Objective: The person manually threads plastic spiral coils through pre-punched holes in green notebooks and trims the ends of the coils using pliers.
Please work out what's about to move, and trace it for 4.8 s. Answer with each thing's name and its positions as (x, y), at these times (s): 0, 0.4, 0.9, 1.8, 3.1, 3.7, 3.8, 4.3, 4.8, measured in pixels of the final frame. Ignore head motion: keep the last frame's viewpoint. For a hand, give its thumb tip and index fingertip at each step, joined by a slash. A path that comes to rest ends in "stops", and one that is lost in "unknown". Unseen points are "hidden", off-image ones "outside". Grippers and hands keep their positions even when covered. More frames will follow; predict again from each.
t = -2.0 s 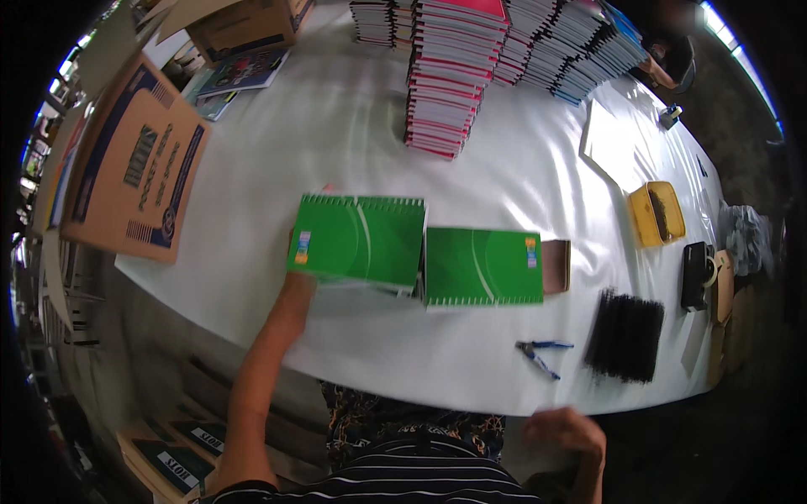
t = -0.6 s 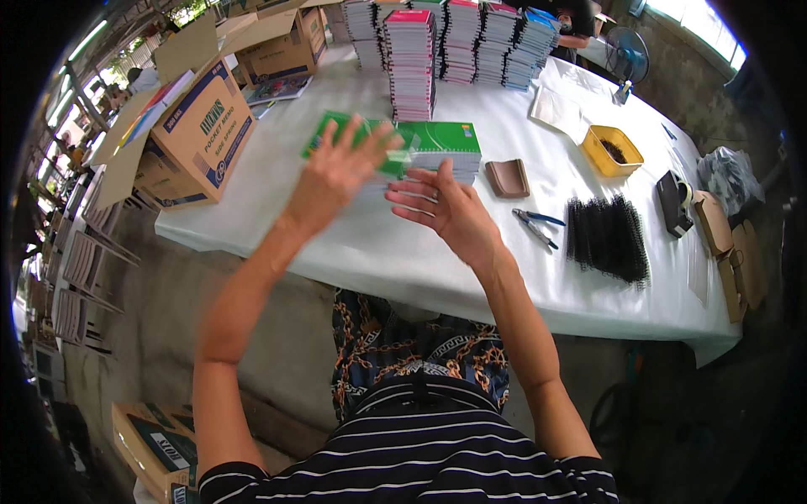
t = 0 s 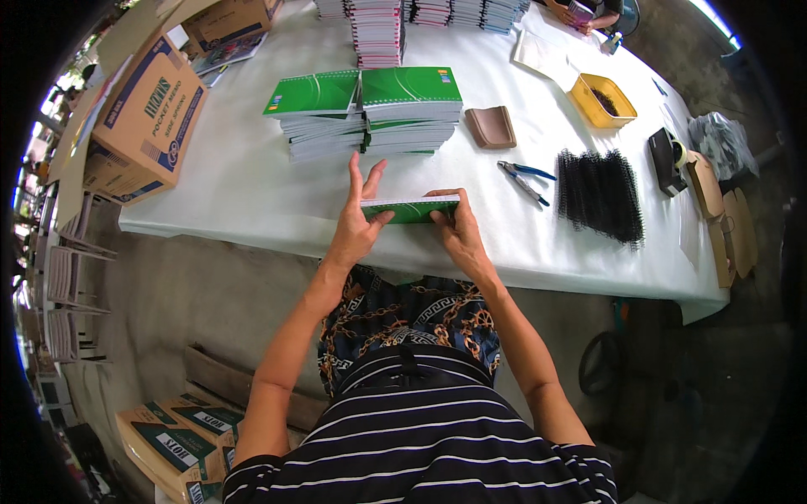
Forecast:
green notebook: (410, 209) (427, 222) (426, 220) (414, 219) (407, 225) (407, 224) (406, 224) (408, 229) (411, 235)
black spiral coil: hidden hidden (566, 163) (474, 213) (481, 226) stops
brown curved pad: (490, 127) (490, 127) (490, 127) (490, 127) (490, 127) (490, 127) (490, 127) (490, 127) (506, 139)
left hand: (399, 213)/(351, 150) (432, 223)/(450, 184) (436, 227)/(447, 182) (436, 223)/(444, 182) (429, 228)/(442, 190) (424, 229)/(442, 193) (427, 227)/(441, 193) (420, 231)/(437, 195) (414, 238)/(428, 186)
right hand: (436, 217)/(437, 196) (509, 194)/(509, 182) (573, 153)/(573, 157) (467, 219)/(463, 207) (448, 223)/(453, 216) (449, 230)/(451, 215) (445, 229)/(449, 217) (446, 243)/(446, 216) (512, 160)/(501, 139)

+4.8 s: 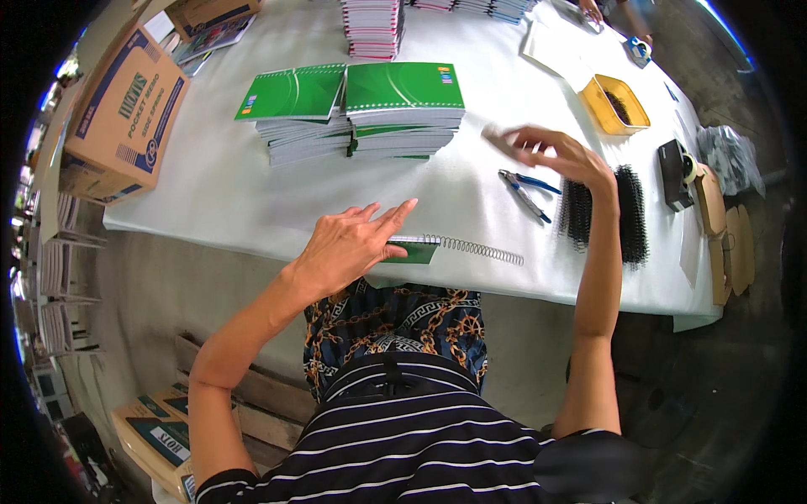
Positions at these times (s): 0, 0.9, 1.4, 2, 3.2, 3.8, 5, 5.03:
green notebook: (397, 251) (384, 245) (405, 232) (412, 232) (408, 202) (416, 193) (221, 202) (221, 202)
green notebook: (293, 93) (293, 93) (293, 93) (293, 93) (293, 93) (293, 93) (311, 191) (319, 197)
black spiral coil: (469, 247) (444, 260) (439, 235) (432, 231) (419, 205) (425, 193) (243, 195) (243, 195)
brown curved pad: (508, 145) (440, 233) (444, 214) (421, 204) (526, 135) stops
blue-handled pliers: (525, 190) (525, 190) (525, 190) (525, 190) (500, 185) (429, 255) (502, 205) (502, 205)
left hand: (401, 252)/(418, 198) (400, 251)/(413, 184) (404, 236)/(372, 146) (400, 229)/(363, 153) (408, 235)/(401, 185) (405, 228)/(406, 177) (267, 168)/(296, 152) (278, 175)/(303, 151)
right hand: (513, 168)/(502, 142) (467, 240)/(433, 225) (478, 219)/(434, 211) (448, 197)/(431, 202) (496, 202)/(498, 179) (423, 264)/(430, 240) (362, 235)/(340, 211) (370, 237)/(356, 202)

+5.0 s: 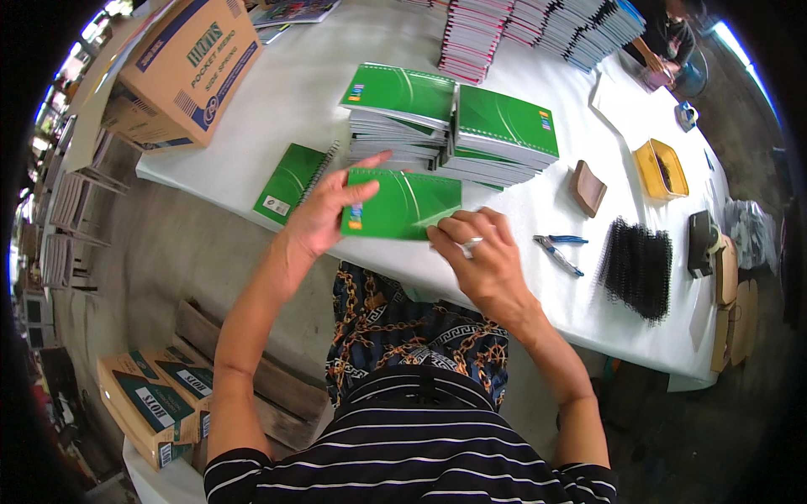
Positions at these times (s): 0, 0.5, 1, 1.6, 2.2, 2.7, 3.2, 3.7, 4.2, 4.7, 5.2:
green notebook: (401, 204) (453, 251) (463, 273) (446, 254) stops
green notebook: (400, 93) (400, 93) (400, 93) (400, 93) (406, 87) (402, 74) (320, 40) (284, 109) stops
left hand: (369, 172)/(387, 153) (437, 267)/(444, 183) (448, 277)/(472, 233) (397, 127)/(423, 82) (387, 110)/(405, 95) (369, 98)/(390, 78) (302, 61)/(313, 40) (330, 154)/(315, 87) (410, 139)/(432, 93) (411, 123)/(426, 98) (387, 98)/(399, 44)
right hand: (446, 255)/(446, 220) (463, 263)/(467, 254) (467, 286)/(468, 265) (463, 266)/(467, 257) stops

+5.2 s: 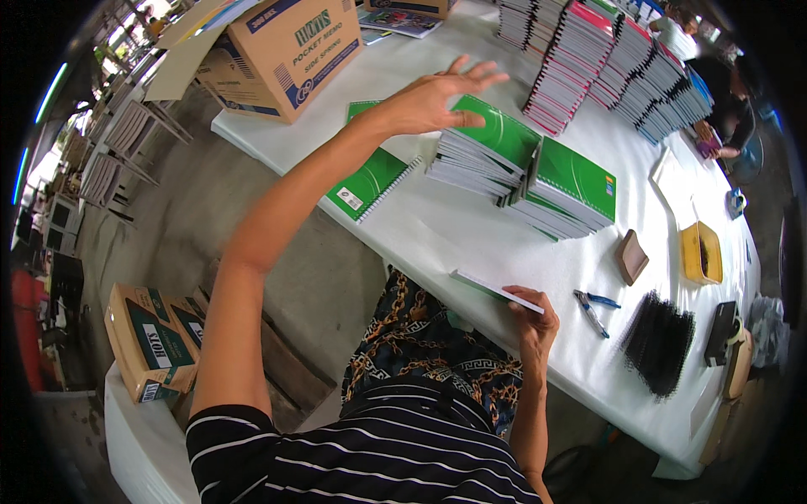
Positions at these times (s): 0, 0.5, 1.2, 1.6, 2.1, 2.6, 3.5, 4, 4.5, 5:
green notebook: (497, 291) (439, 266) hidden hidden (407, 211) (378, 78) stops
green notebook: (494, 130) (494, 130) (494, 130) (494, 130) (494, 130) (494, 130) (487, 136) (507, 258) (522, 281) (513, 286)
left hand: (480, 132)/(499, 85) (343, 150)/(337, 119) (362, 213)/(365, 190) (345, 222)/(350, 197) (360, 191)/(381, 166) (368, 73)/(366, 72) (470, 162)/(502, 130) (474, 280)/(489, 190) (523, 289)/(552, 233) (513, 279)/(551, 270)
right hand: (511, 304)/(514, 297) (452, 252)/(451, 250) (435, 162)/(435, 160) (417, 159)/(417, 154) (416, 195)/(422, 192) (441, 235)/(438, 227) (479, 328)/(476, 319) (524, 273)/(520, 262) (514, 289)/(519, 271) (646, 295)/(648, 295)

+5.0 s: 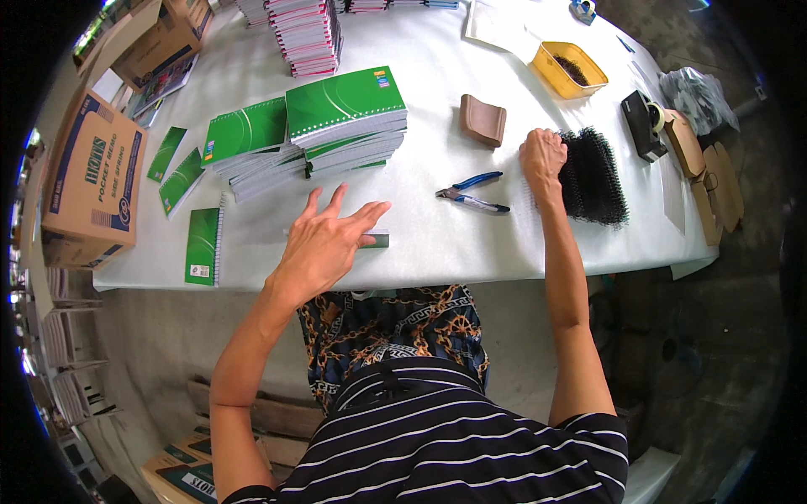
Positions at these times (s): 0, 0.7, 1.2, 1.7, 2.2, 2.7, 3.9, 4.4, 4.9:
green notebook: (359, 241) (360, 235) (355, 235) (339, 241) (351, 249) (353, 237) (379, 227) (379, 229) (368, 218)
black spiral coil: hidden (441, 209) (420, 221) (418, 253) (426, 253) (403, 232) (395, 222) (386, 223) (376, 206)
brown curved pad: (482, 120) (482, 120) (482, 120) (482, 120) (429, 196) (397, 215) (396, 198) (443, 155) (481, 122)
left hand: (363, 231)/(390, 196) (384, 231)/(386, 188) (383, 234)/(388, 187) (393, 255)/(399, 214) (368, 256)/(368, 191) (371, 246)/(367, 177) (369, 232)/(328, 162) (360, 239)/(351, 189) (352, 233)/(360, 195)
right hand: (533, 141)/(537, 140) (408, 217)/(407, 206) (410, 224)/(399, 215) (425, 210)/(416, 204) (451, 197)/(431, 178) (425, 213)/(392, 210) (394, 193)/(376, 194) (451, 152)/(437, 150) (475, 203)/(466, 177)

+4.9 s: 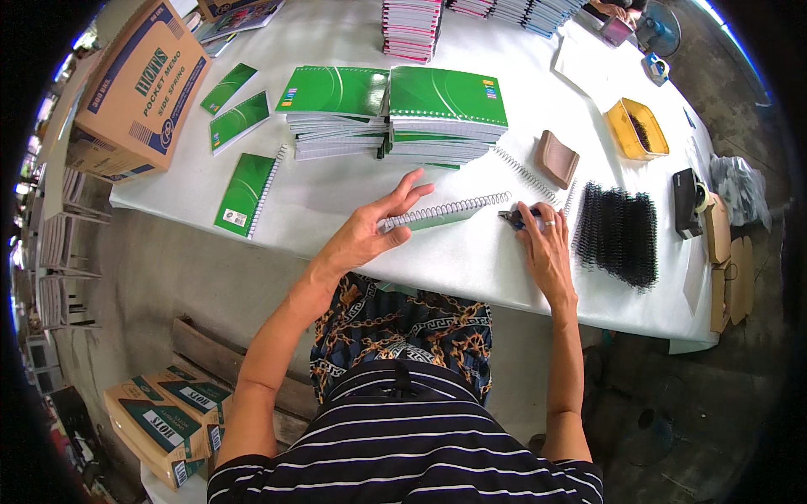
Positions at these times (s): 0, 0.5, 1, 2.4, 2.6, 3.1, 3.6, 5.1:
green notebook: (431, 218) (433, 209) (407, 203) (238, 194) stops
green notebook: (333, 91) (333, 91) (333, 91) (335, 95) (323, 101) (392, 216) (399, 232) (405, 227)
black spiral coil: (444, 209) (440, 200) (410, 213) (218, 200) stops
black spiral coil: (526, 175) (526, 175) (526, 175) (526, 175) (526, 175) (526, 175) (526, 175) (470, 225)
blue-handled pliers: (523, 219) (435, 258) (434, 257) (510, 215) stops
left hand: (414, 228)/(427, 192) (425, 234)/(420, 185) (394, 241)/(400, 191) (350, 127)/(364, 75) (323, 129)/(350, 91) (373, 243)/(320, 165) (415, 240)/(425, 189) (425, 228)/(437, 183)
right hand: (524, 232)/(524, 205) (429, 274)/(436, 239) (444, 252)/(433, 250) (484, 218)/(482, 198) (474, 221)/(473, 203) (418, 229)/(417, 216) (449, 225)/(435, 210) (461, 233)/(461, 216)

